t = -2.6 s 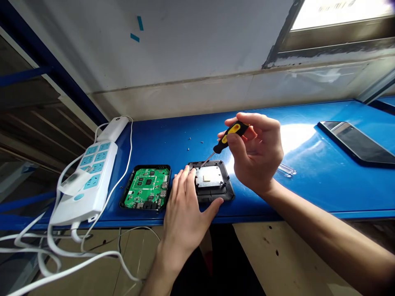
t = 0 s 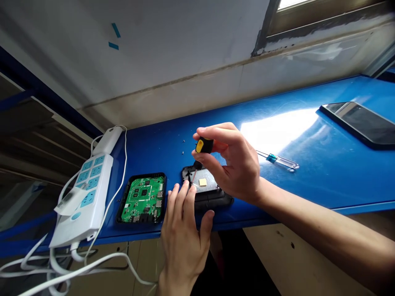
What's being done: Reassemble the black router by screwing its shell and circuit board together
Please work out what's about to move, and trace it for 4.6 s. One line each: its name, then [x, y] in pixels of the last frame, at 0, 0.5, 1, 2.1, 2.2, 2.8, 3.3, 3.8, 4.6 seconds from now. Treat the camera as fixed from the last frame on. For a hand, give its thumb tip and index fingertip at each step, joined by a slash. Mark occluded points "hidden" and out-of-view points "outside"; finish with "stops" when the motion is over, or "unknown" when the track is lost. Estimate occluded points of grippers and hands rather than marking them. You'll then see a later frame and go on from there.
black and yellow screwdriver: [200, 156] [198, 156] [169, 159] [165, 164] [166, 166] [170, 164] [172, 164] [170, 168] [171, 169]
small black screw: hidden hidden hidden [155, 196] [158, 197] [165, 200] [169, 200] [166, 204] [168, 204]
left hand: [207, 210]/[196, 187] [209, 211]/[196, 188] [210, 211]/[194, 188] [213, 214]/[194, 187] stops
right hand: [198, 156]/[197, 137] [201, 154]/[200, 133] [162, 164]/[157, 150] [169, 150]/[157, 142] [164, 154]/[158, 145] [169, 146]/[160, 141] [170, 148]/[161, 134] [170, 145]/[154, 141] [166, 152]/[161, 143]

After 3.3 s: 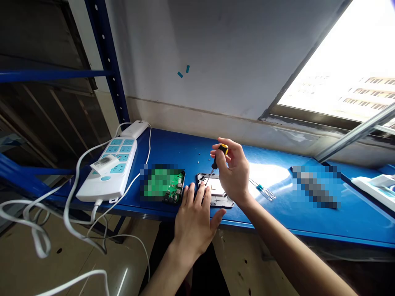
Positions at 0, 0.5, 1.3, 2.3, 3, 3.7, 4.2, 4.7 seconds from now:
black and yellow screwdriver: [216, 162] [217, 163] [216, 165] [241, 152] [234, 189] [228, 166] hidden hidden
left hand: [224, 210]/[209, 187] [224, 210]/[210, 186] [223, 209]/[209, 186] [222, 209]/[210, 186] [206, 181]/[207, 186] [207, 165]/[207, 165] [216, 201]/[208, 180] [215, 199]/[206, 178]
right hand: [219, 152]/[217, 142] [223, 150]/[213, 145] [218, 153]/[216, 147] [242, 154]/[230, 148] [226, 191]/[228, 195] [226, 167]/[221, 164] [227, 172]/[221, 165] [217, 196]/[217, 180]

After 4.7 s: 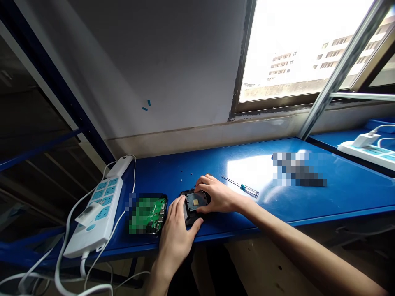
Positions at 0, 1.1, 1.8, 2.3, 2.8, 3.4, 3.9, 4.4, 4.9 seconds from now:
left hand: [196, 215]/[185, 196] [190, 206]/[193, 190] [189, 206]/[191, 189] [198, 204]/[198, 186] [204, 211]/[202, 190] [186, 204]/[183, 186] [194, 205]/[192, 190] [203, 208]/[194, 188] [197, 208]/[191, 189]
right hand: [198, 212]/[196, 194] [200, 208]/[198, 188] [201, 207]/[198, 189] [198, 215]/[195, 181] [197, 208]/[196, 189] [199, 204]/[196, 184] [198, 210]/[193, 189] [197, 218]/[194, 183] [199, 210]/[195, 185]

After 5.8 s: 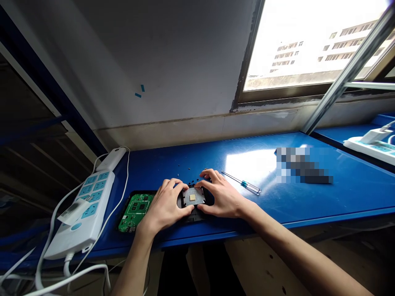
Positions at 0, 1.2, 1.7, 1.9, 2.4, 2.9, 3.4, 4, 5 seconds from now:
black and yellow screwdriver: hidden [218, 163] [215, 166] [213, 166] [220, 167] [222, 168] [221, 169] [222, 168] [224, 168]
small black screw: hidden [196, 180] [196, 180] [196, 180] [199, 183] [203, 186] [202, 188] [202, 189] [205, 188]
left hand: [191, 206]/[189, 191] [199, 222]/[195, 201] [190, 215]/[190, 206] [190, 215]/[190, 206] [190, 214]/[191, 204] [205, 203]/[196, 190] [206, 201]/[198, 190] [206, 203]/[199, 192] [208, 205]/[202, 191]
right hand: [200, 206]/[196, 188] [219, 168]/[223, 152] [219, 170]/[223, 155] [218, 171]/[223, 155] [225, 167]/[233, 151] [227, 166]/[234, 151] [224, 166]/[230, 151] [225, 164]/[230, 151] [228, 163]/[233, 150]

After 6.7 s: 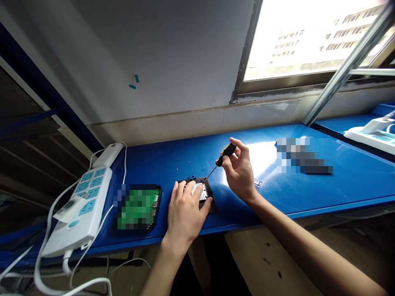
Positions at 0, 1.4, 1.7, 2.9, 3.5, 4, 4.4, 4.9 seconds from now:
black and yellow screwdriver: [221, 160] [201, 161] [203, 161] [196, 160] [197, 164] stops
small black screw: [202, 183] [194, 180] [193, 181] [186, 181] stops
left hand: [208, 198]/[202, 187] [202, 197]/[198, 185] [201, 197]/[198, 185] [199, 197]/[196, 185] stops
right hand: [224, 157]/[229, 140] [203, 158]/[194, 146] [205, 156]/[200, 147] [197, 154]/[191, 145] [197, 158]/[192, 140] [195, 160]/[193, 146] [199, 159]/[196, 139] [195, 160]/[194, 148]

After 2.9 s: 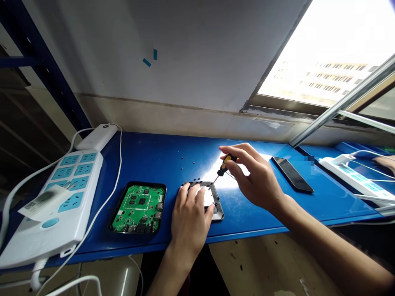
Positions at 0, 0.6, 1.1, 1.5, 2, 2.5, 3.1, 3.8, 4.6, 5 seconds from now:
black and yellow screwdriver: [223, 168] [224, 172] [222, 173] [223, 171] [223, 174] [222, 174] [219, 175] [224, 172] [220, 172] [219, 161]
right hand: [227, 161]/[219, 150] [225, 165]/[224, 145] [221, 166]/[222, 151] [224, 166]/[226, 145] [221, 167]/[222, 154] [221, 168]/[220, 157] [216, 168]/[216, 157] [224, 167]/[226, 155] [220, 167]/[221, 151] [221, 155]/[225, 144]

